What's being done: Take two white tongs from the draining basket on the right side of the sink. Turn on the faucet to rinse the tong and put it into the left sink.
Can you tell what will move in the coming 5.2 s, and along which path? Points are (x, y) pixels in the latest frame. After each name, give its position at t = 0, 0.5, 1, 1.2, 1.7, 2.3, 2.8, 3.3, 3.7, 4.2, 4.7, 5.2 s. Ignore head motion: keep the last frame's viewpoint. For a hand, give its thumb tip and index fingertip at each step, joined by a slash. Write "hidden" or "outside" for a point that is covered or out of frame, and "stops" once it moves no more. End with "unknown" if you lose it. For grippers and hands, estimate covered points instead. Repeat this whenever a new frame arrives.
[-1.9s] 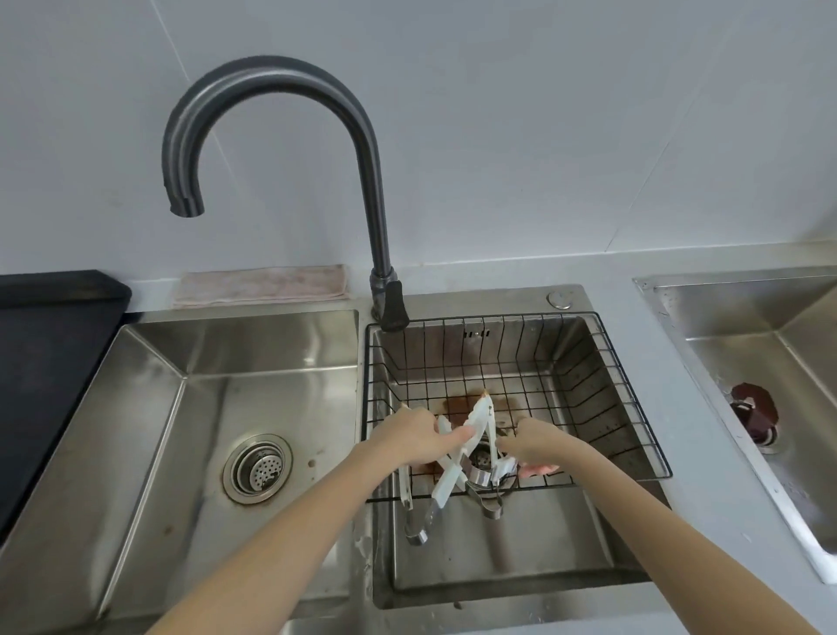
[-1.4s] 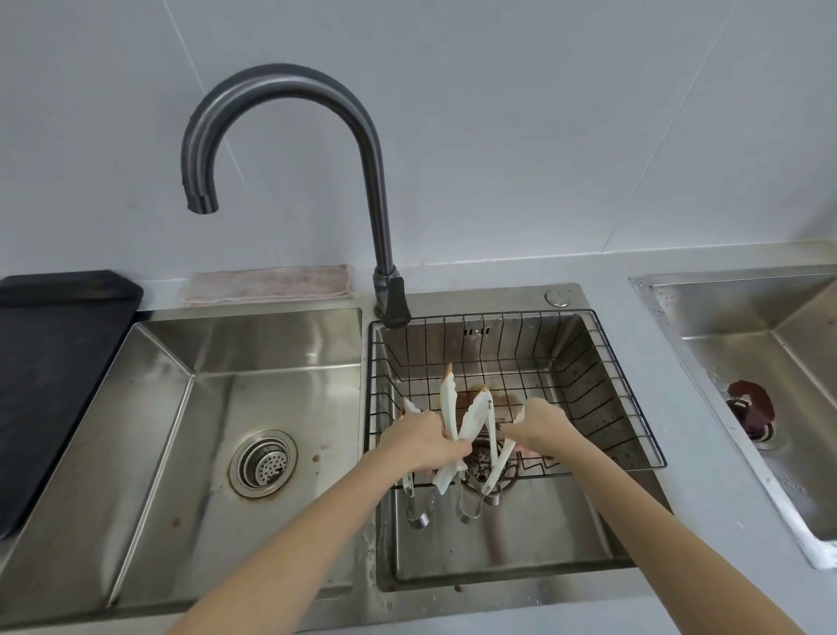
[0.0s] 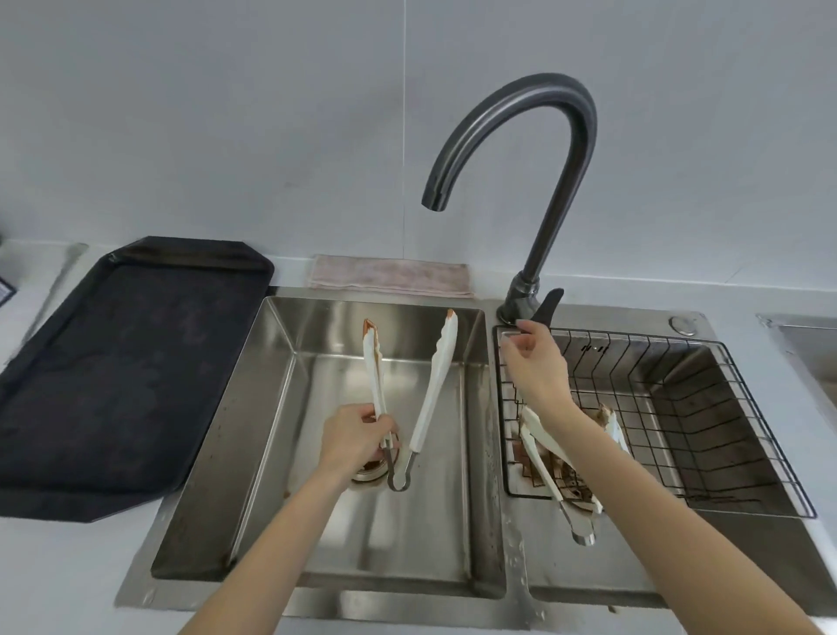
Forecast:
white tongs: (404, 397) (391, 400) (392, 409) (393, 409) (382, 416) (358, 395) (370, 405) (404, 381) (431, 362) (432, 368) (416, 381) (428, 387)
left hand: (382, 423)/(397, 429) (367, 419)/(380, 429) (363, 427)/(380, 436) (364, 428)/(381, 437) (357, 431)/(367, 442) (347, 413)/(336, 407) (350, 419)/(358, 424) (396, 402)/(407, 408) (433, 396)/(442, 393) (418, 378)/(423, 370) (404, 370)/(410, 362) (423, 347)/(434, 355)
right hand: (504, 336)/(519, 316) (542, 294)/(543, 291) (546, 307)/(544, 306) (547, 308)/(550, 304) (437, 355)/(420, 356) (401, 347)/(388, 349) (414, 318)/(404, 338) (421, 330)/(409, 340) (437, 328)/(422, 337) (439, 357)/(435, 365) (430, 386)/(416, 394) (426, 401)/(410, 410)

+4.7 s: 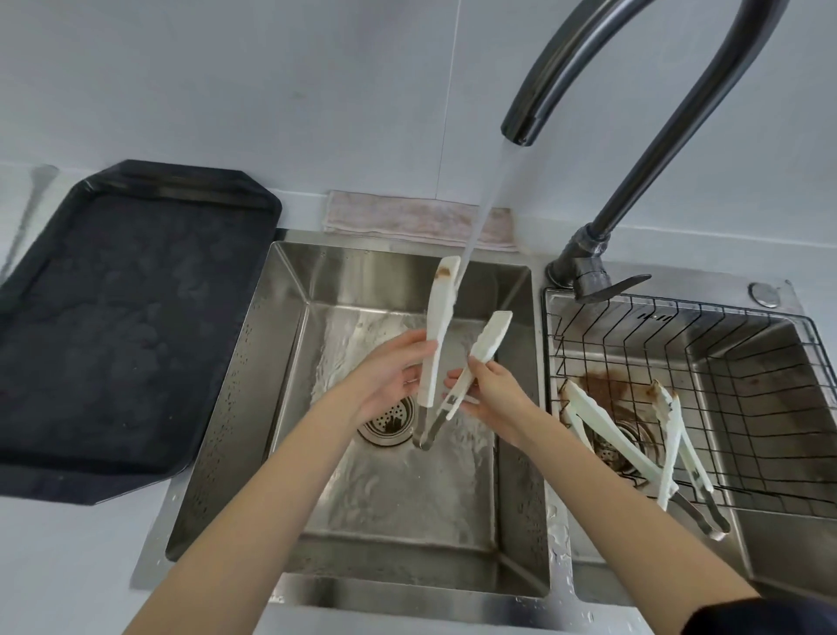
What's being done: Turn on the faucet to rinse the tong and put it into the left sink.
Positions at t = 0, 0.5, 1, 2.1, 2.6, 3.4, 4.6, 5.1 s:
white tongs: (452, 354) (467, 361) (479, 361) (473, 348) (430, 345) (420, 406) (422, 434) (422, 434)
white tongs: (636, 463) (636, 463) (636, 463) (636, 463) (636, 463) (636, 463) (636, 463) (644, 488)
left hand: (442, 343)/(448, 334) (465, 317)/(477, 327) (470, 278)/(477, 289) (448, 329)/(436, 305) (398, 347)/(386, 326) (395, 403)/(409, 384) (524, 404)/(522, 339) (613, 488)/(621, 429)
right hand: (467, 358)/(449, 365) (461, 374)/(443, 384) (488, 368)/(475, 375) (491, 322)/(499, 312) (454, 325)/(459, 314) (445, 399)/(436, 404) (561, 400)/(561, 357) (660, 459)/(666, 428)

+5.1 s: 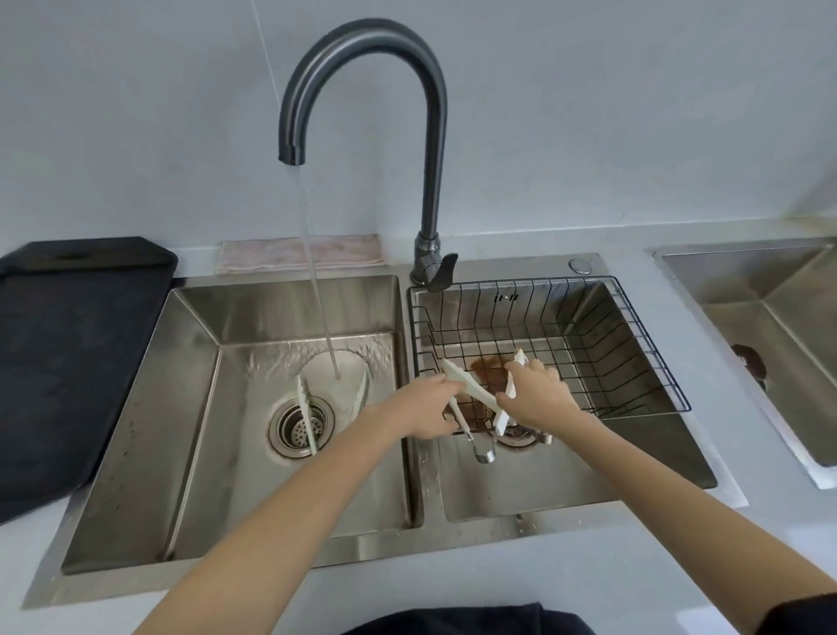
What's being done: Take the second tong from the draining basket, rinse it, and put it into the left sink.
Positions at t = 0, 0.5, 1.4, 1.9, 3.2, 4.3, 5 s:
white tongs: (480, 411) (483, 407) (406, 361) (323, 374) (284, 369) (345, 344) (354, 343)
left hand: (460, 419)/(468, 376) (471, 434)/(473, 412) (379, 374)/(383, 349) (282, 361)/(279, 360) (239, 347)/(240, 349) (325, 349)/(337, 347) (322, 330)/(330, 327)
right hand: (497, 392)/(507, 371) (497, 393)/(508, 388) (427, 350)/(444, 307) (336, 364)/(366, 309) (312, 311)/(305, 316) (329, 280)/(325, 287) (365, 314)/(368, 312)

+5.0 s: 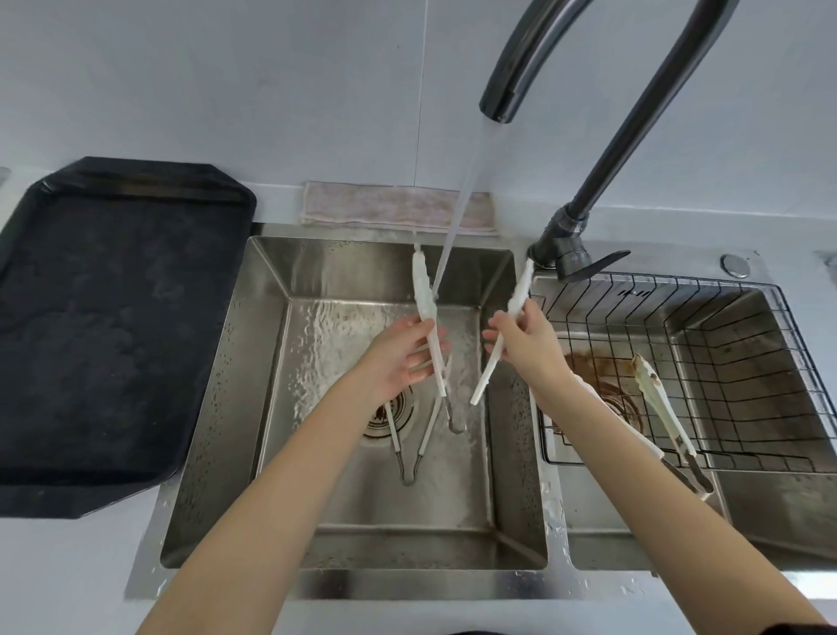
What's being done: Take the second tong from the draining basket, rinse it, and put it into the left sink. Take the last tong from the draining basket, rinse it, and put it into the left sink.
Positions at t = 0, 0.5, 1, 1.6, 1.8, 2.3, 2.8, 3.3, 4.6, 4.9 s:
white tongs: (466, 336) (463, 358) (471, 345) (435, 332) (418, 318) (404, 383) (409, 441) (408, 439) (412, 446) (412, 446)
left hand: (437, 322)/(442, 315) (458, 289)/(468, 288) (466, 245)/(479, 268) (364, 278)/(393, 290) (374, 298)/(383, 296) (376, 375)/(369, 349) (383, 436)/(378, 413) (385, 436)/(378, 413) (591, 383)/(574, 347) (641, 411)/(604, 391)
right hand: (495, 311)/(496, 308) (496, 342)/(481, 335) (494, 336)/(479, 328) (444, 291)/(445, 275) (420, 268)/(422, 261) (438, 342)/(440, 347) (443, 404)/(445, 409) (437, 410)/(440, 409) (658, 384)/(665, 330) (674, 400)/(675, 362)

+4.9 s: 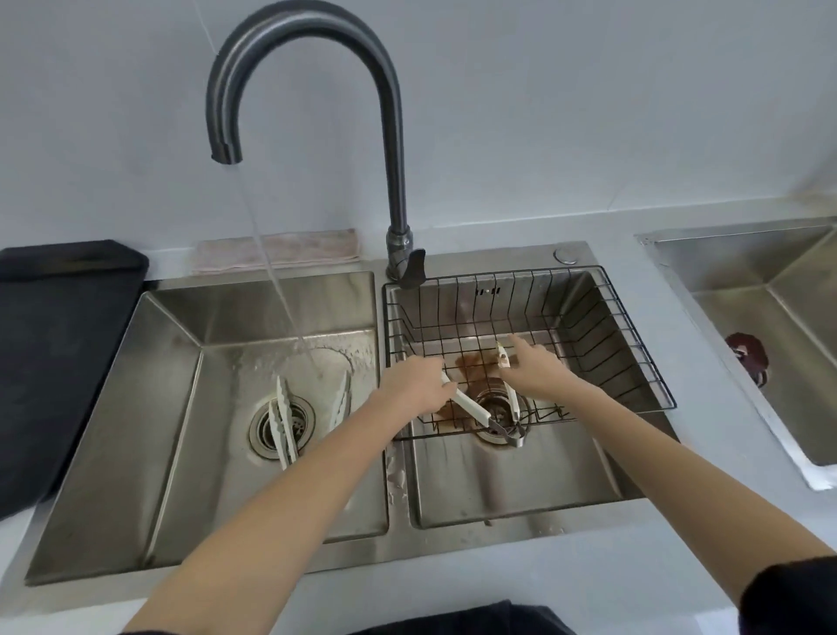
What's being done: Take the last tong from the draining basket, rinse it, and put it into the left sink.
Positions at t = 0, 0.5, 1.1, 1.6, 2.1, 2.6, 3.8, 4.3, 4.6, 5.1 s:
white tongs: (488, 394) (481, 394) (435, 370) (314, 389) (276, 374) (278, 375) (282, 328) (308, 327) (318, 331) (321, 354)
left hand: (460, 378)/(442, 370) (485, 396)/(451, 366) (421, 374)/(395, 331) (280, 401)/(248, 363) (240, 381)/(233, 369) (247, 385)/(255, 374) (251, 344)/(256, 329) (282, 340)/(291, 331) (303, 348)/(316, 339) (267, 321)/(275, 326)
right hand: (500, 368)/(509, 339) (504, 379)/(503, 378) (452, 356)/(465, 325) (325, 371)/(335, 354) (277, 355)/(283, 353) (283, 341)/(275, 344) (289, 283)/(282, 275) (293, 275)/(311, 267) (286, 275)/(308, 259) (351, 308)/(337, 317)

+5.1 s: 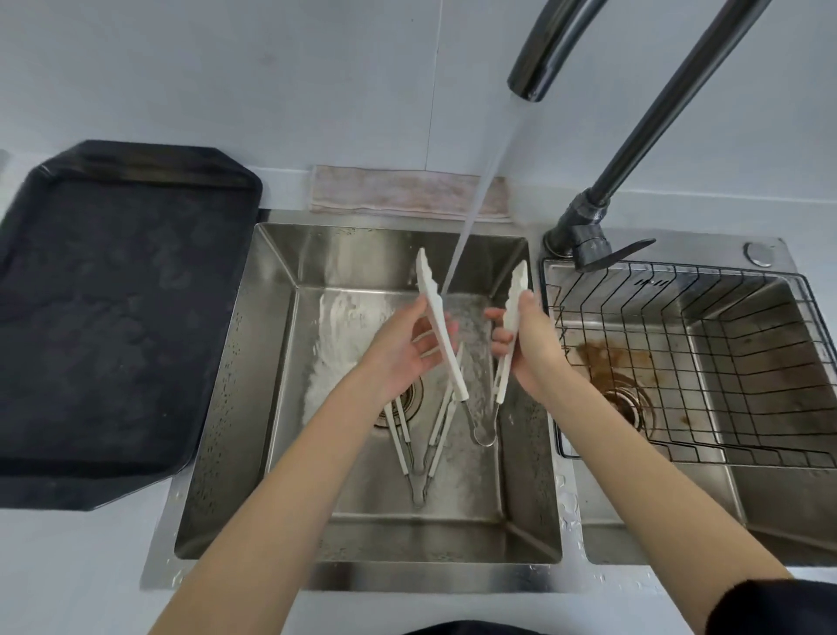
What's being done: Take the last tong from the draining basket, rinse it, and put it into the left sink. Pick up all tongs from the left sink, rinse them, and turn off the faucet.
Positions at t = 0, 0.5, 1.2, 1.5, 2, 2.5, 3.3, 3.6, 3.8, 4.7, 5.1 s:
white tongs: (422, 408) (422, 408) (422, 408) (422, 408) (422, 408) (422, 408) (422, 408) (422, 408) (422, 408) (422, 398) (421, 389)
white tongs: (418, 435) (418, 435) (418, 435) (418, 435) (418, 435) (418, 435) (418, 435) (418, 435) (418, 435) (420, 421) (417, 411)
white tongs: (479, 340) (477, 323) (433, 335) (410, 339) (426, 337) (465, 336) (426, 444) (421, 446) (423, 445) (418, 443) (415, 435)
left hand: (432, 297)/(445, 306) (460, 249)/(478, 252) (428, 229)/(437, 230) (389, 233)/(410, 248) (391, 231)/(419, 238) (452, 238)/(468, 233) (396, 399)/(383, 351) (378, 411)/(378, 357) (381, 409)/(376, 361) (413, 404)/(378, 395) (404, 398)/(387, 394)
right hand: (524, 292)/(498, 297) (505, 305)/(469, 310) (457, 292)/(434, 288) (441, 281)/(431, 266) (443, 293)/(438, 285) (491, 297)/(480, 295) (472, 379)/(470, 388) (464, 385)/(466, 391) (466, 388)/(473, 388) (433, 396)/(470, 390) (433, 390)/(466, 383)

